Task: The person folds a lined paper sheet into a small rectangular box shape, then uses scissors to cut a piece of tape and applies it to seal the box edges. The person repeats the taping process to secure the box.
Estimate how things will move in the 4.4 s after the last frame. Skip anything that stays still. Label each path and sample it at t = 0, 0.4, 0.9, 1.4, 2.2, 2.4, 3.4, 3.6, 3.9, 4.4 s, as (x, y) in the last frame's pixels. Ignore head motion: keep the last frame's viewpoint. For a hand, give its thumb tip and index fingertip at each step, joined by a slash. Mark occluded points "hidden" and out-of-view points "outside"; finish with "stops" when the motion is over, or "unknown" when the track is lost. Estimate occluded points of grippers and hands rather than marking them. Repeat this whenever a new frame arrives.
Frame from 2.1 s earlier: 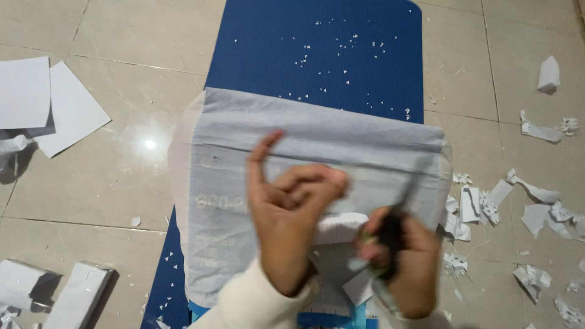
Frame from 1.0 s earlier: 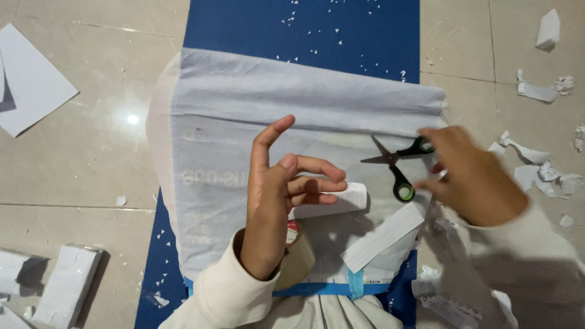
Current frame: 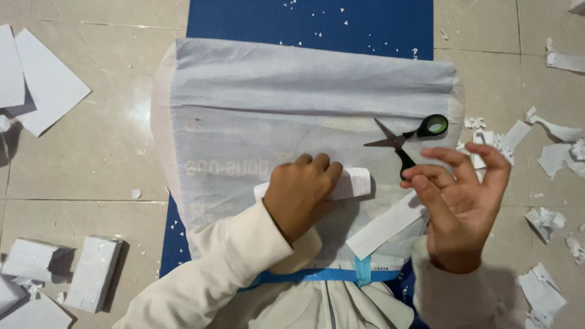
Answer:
box wrapped in lined paper: (315, 187) (307, 155) (341, 187) (346, 192) (348, 201) (353, 205) (294, 165) (288, 156) (298, 155) (306, 157)
small piece of clear tape: (405, 181) (418, 163) (380, 171) (368, 172) (365, 176) hidden hidden hidden hidden hidden
left hand: (338, 204)/(329, 177) (297, 137)/(328, 123) (338, 171)/(364, 156) (341, 174)/(373, 167) (353, 189)/(377, 181) (353, 197)/(371, 190) (281, 136)/(311, 141) (269, 126)/(307, 132) (281, 124)/(312, 139) (290, 126)/(321, 139)
right hand: (423, 183)/(469, 150) (439, 168)/(493, 139) (395, 177)/(444, 93) (383, 179)/(420, 99) (375, 185)/(399, 102) (382, 194)/(430, 84) (456, 95)/(462, 92) (403, 119)/(406, 109) (375, 130)/(388, 115) (383, 113)/(392, 112)

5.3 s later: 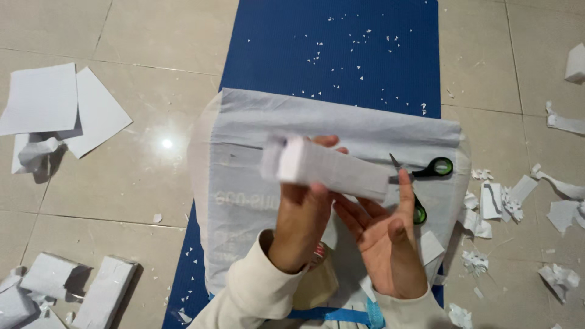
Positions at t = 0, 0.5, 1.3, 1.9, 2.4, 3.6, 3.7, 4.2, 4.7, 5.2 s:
box wrapped in lined paper: (327, 169) (353, 222) (352, 215) (346, 218) (353, 215) (361, 201) (361, 201) (360, 201) (366, 214) (370, 222)
small piece of clear tape: hidden hidden hidden hidden (378, 230) (383, 203) (383, 203) (379, 199) (384, 206) (391, 214)
left hand: (315, 188)/(310, 147) (318, 225)/(343, 201) (360, 225)/(349, 210) (362, 226)/(356, 217) (357, 206)/(352, 214) (356, 199)/(355, 195) (356, 197)/(354, 195) (372, 204)/(353, 194) (379, 222)/(360, 209) (388, 240)/(361, 221)
right hand: (400, 222)/(405, 170) (364, 226)/(438, 149) (388, 219)/(483, 197) (407, 229)/(462, 197) (383, 240)/(386, 226) (397, 209)/(387, 199) (395, 209)/(386, 201) (391, 210)/(384, 200) (447, 207)/(498, 155) (398, 219)/(412, 209)

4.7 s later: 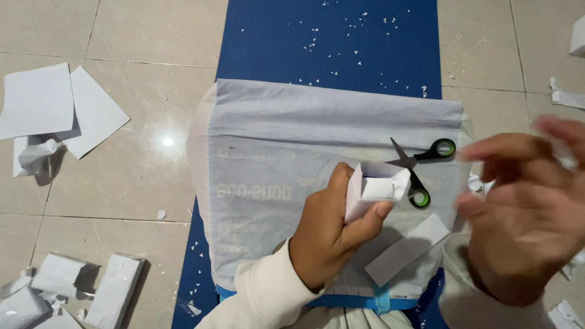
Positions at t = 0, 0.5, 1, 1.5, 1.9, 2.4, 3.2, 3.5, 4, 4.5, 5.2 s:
box wrapped in lined paper: (373, 196) (377, 203) (383, 205) (381, 198) (355, 189) (364, 176) (350, 180) (358, 183) (353, 184) (358, 193) (356, 178)
left hand: (387, 203)/(366, 192) (396, 221)/(367, 204) (397, 221)/(368, 194) (393, 215)/(367, 185) (356, 173)/(355, 158) (360, 164)/(364, 162) (367, 155)/(365, 144) (381, 167)/(370, 153) (373, 164)/(364, 153) (375, 171)/(369, 146) (334, 142)/(325, 107)
right hand: (458, 183)/(512, 126) (406, 199)/(420, 187) (423, 199)/(500, 158) (399, 211)/(398, 185) (384, 200)/(409, 159) (372, 200)/(381, 167) (419, 215)/(439, 194) (431, 213)/(455, 191) (437, 219)/(466, 196) (411, 225)/(421, 182) (363, 212)/(390, 175)

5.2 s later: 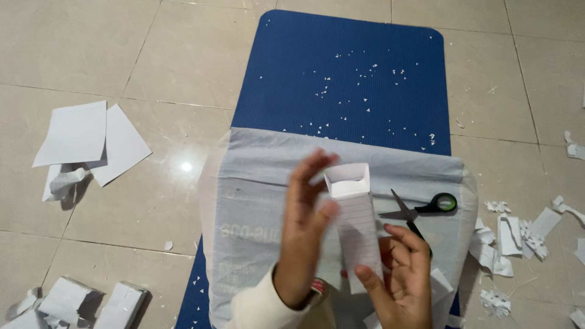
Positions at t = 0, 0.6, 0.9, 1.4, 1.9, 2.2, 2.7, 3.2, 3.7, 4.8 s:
box wrapped in lined paper: (356, 227) (357, 227) (357, 228) (359, 230) (357, 229) (362, 229) (370, 228) (412, 235) (383, 233) (446, 262)
small piece of clear tape: hidden hidden (347, 201) (344, 203) (310, 194) hidden hidden hidden hidden hidden
left hand: (329, 199)/(322, 163) (333, 211)/(331, 201) (348, 211)/(343, 200) (347, 208)/(336, 201) (304, 197)/(307, 191) (313, 205)/(320, 198) (338, 235)/(325, 226) (293, 231)/(330, 206) (287, 240)/(338, 211) (358, 291)/(333, 264)
right hand: (361, 263)/(389, 225) (361, 264)/(398, 227) (361, 263)/(408, 231) (359, 264)/(417, 240) (361, 264)/(409, 228) (366, 264)/(412, 227) (370, 263)/(414, 225) (381, 260)/(389, 217) (323, 265)/(331, 238) (377, 285)/(401, 254)

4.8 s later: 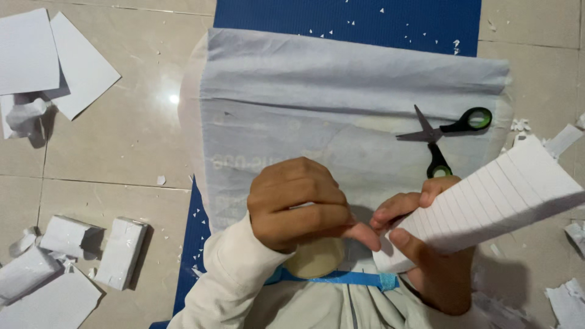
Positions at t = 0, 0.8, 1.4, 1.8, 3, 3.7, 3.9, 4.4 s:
box wrapped in lined paper: (480, 206) (481, 226) (475, 208) (471, 205) (395, 187) (386, 243) (392, 263) (420, 315)
left hand: (375, 246)/(345, 217) (360, 204)/(359, 196) (370, 192)/(352, 192) (369, 195)/(347, 201) (350, 174)/(352, 121) (375, 249)/(365, 224) (377, 277)/(367, 253) outside/(410, 319)
right hand: (392, 231)/(423, 196) (386, 251)/(418, 217) (395, 229)/(425, 204) (390, 230)/(420, 202) (378, 217)/(401, 173) (358, 268)/(419, 199) (363, 283)/(429, 216) (385, 326)/(461, 244)

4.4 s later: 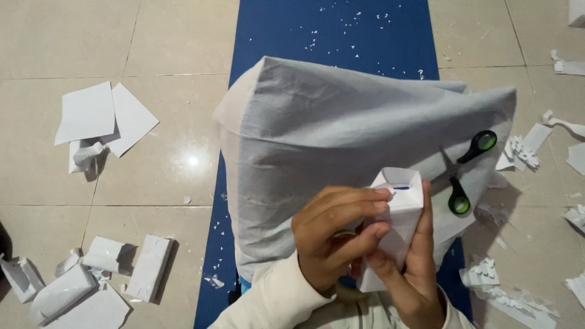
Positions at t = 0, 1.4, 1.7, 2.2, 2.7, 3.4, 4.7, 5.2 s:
box wrapped in lined paper: (393, 224) (412, 27) (394, 50) (383, 51) (379, 84) (365, 84) (390, 87) (387, 71)
left hand: (387, 230)/(377, 206) (389, 8)/(397, 5) (375, 41)/(380, 37) (356, 25)/(362, 31) (369, 37)/(368, 46) (369, 37)/(380, 47) (359, 5)/outside (377, 44)/(376, 38)
right hand: (375, 250)/(422, 185) (391, 68)/outside (376, 81)/(392, 29) (365, 96)/(378, 27) (363, 123)/(385, 75) (356, 119)/(401, 46) (365, 112)/(393, 58) (368, 106)/(405, 51)

